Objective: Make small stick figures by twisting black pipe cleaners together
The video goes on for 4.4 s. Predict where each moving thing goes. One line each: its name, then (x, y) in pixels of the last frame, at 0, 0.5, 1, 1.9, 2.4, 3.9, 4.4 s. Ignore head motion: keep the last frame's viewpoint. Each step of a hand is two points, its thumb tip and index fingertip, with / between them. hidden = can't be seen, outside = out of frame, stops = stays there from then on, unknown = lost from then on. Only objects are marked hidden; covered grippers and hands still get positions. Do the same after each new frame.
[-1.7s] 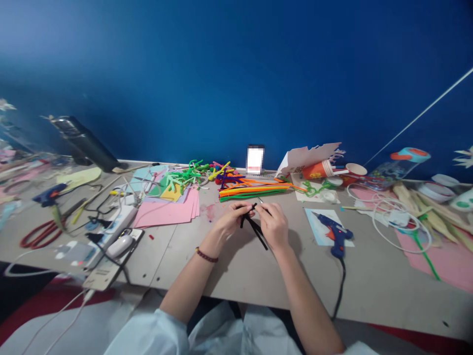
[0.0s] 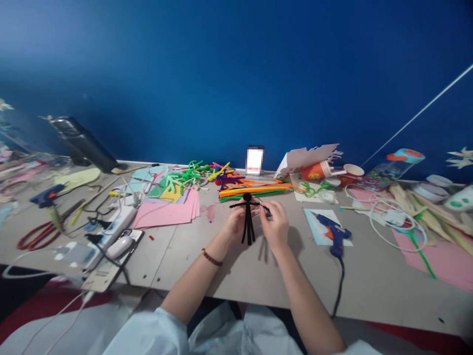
black pipe cleaner stick figure: (248, 212) (241, 211) (238, 208) (237, 208) hidden (228, 201) (236, 203)
long black pipe cleaner: (266, 211) (265, 216) (277, 266) (278, 267) (265, 212) (256, 215) (258, 266)
right hand: (264, 208)/(260, 204) (260, 210)/(255, 207) (259, 209)/(255, 210) (262, 207)/(257, 208) (256, 209)/(254, 205) (257, 216)/(252, 215) (254, 209)/(253, 207)

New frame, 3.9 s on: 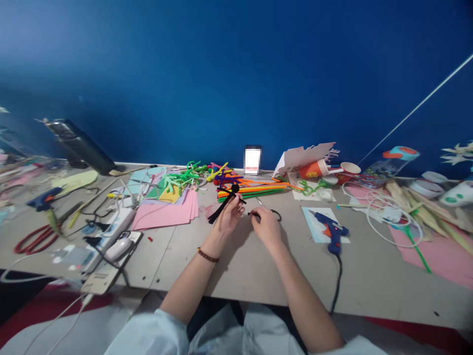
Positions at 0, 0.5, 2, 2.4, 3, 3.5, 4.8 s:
black pipe cleaner stick figure: (226, 201) (235, 203) (238, 200) (239, 202) (239, 201) (236, 199) (240, 202)
long black pipe cleaner: (255, 215) (257, 266) stops
blue glue gun with orange trigger: (333, 229) (333, 229) (333, 229) (333, 231) (342, 236) (306, 229) (277, 233)
left hand: (239, 198)/(238, 196) (245, 203)/(247, 201) (248, 201)/(247, 204) (248, 203)/(242, 191) (248, 202)/(245, 207) (243, 200)/(244, 199) (247, 204)/(246, 202)
right hand: (255, 215)/(251, 215) (252, 209)/(251, 207) (340, 242)/(354, 245) (330, 242)/(338, 252) (336, 245)/(335, 245) (302, 232)/(294, 228) (273, 237)/(272, 245)

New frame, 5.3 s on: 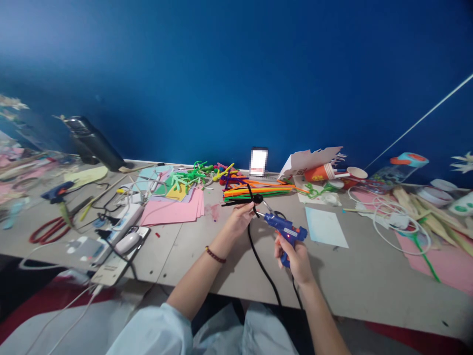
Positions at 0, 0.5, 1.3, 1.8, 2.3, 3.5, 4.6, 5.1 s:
black pipe cleaner stick figure: (247, 201) (250, 201) (246, 198) (242, 196) (240, 195) (239, 195) (238, 196) (243, 196)
long black pipe cleaner: (262, 266) (262, 266) (262, 266) (262, 266) (262, 266) (266, 265) (267, 270) (275, 262)
blue glue gun with orange trigger: (286, 232) (286, 233) (313, 236) (354, 243) hidden (335, 229) stops
left hand: (254, 204)/(253, 202) (256, 205)/(253, 203) (251, 203)/(249, 203) (248, 200)/(246, 202) (247, 198)/(245, 201) (246, 197)/(244, 200) (243, 197)/(241, 198) (248, 199)/(247, 200)
right hand: (279, 237)/(277, 243) (279, 238)/(275, 242) (321, 241)/(302, 242) (336, 260)/(333, 250) unknown

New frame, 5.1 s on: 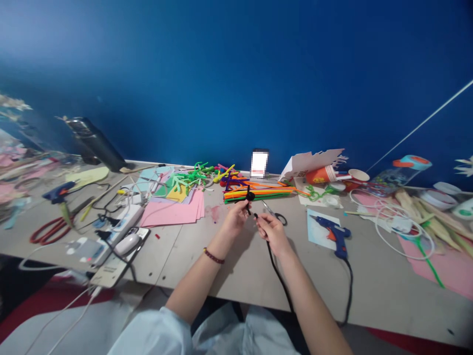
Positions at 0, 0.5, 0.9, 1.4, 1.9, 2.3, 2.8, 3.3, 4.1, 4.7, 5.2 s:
black pipe cleaner stick figure: (243, 198) (254, 204) (253, 204) (252, 202) (256, 204) (256, 204) (257, 204) (259, 206) (257, 211) (260, 205) (257, 200)
long black pipe cleaner: (275, 266) (277, 267) (275, 268) (270, 266) (267, 265) (263, 268) (241, 267) (243, 266) (253, 273) (258, 269) (260, 266)
left hand: (249, 201)/(248, 202) (257, 208)/(257, 209) (257, 209)/(257, 208) (255, 206)/(254, 206) (259, 209)/(256, 211) (259, 209)/(257, 211) (260, 209)/(258, 212) (247, 202)/(248, 211) (252, 220)/(258, 218) (255, 218)/(262, 216) (256, 212)/(261, 210)
right hand: (258, 218)/(256, 220) (256, 218)/(258, 224) (255, 218)/(256, 222) (262, 216)/(259, 215) (262, 215)/(260, 218) (259, 216)/(259, 216) (260, 217)/(260, 217) (264, 215)/(264, 215) (258, 224)/(258, 227) (264, 215)/(262, 214) (264, 212)/(262, 210)

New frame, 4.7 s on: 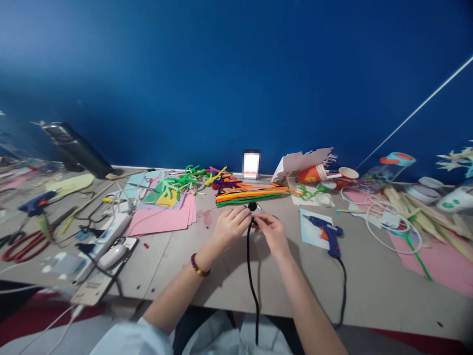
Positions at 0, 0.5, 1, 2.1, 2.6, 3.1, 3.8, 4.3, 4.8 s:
black pipe cleaner stick figure: (251, 208) (248, 203) (244, 222) stops
long black pipe cleaner: (250, 276) (252, 273) (269, 267) (269, 269) (271, 269) (267, 270) (311, 227) (295, 265) (295, 264)

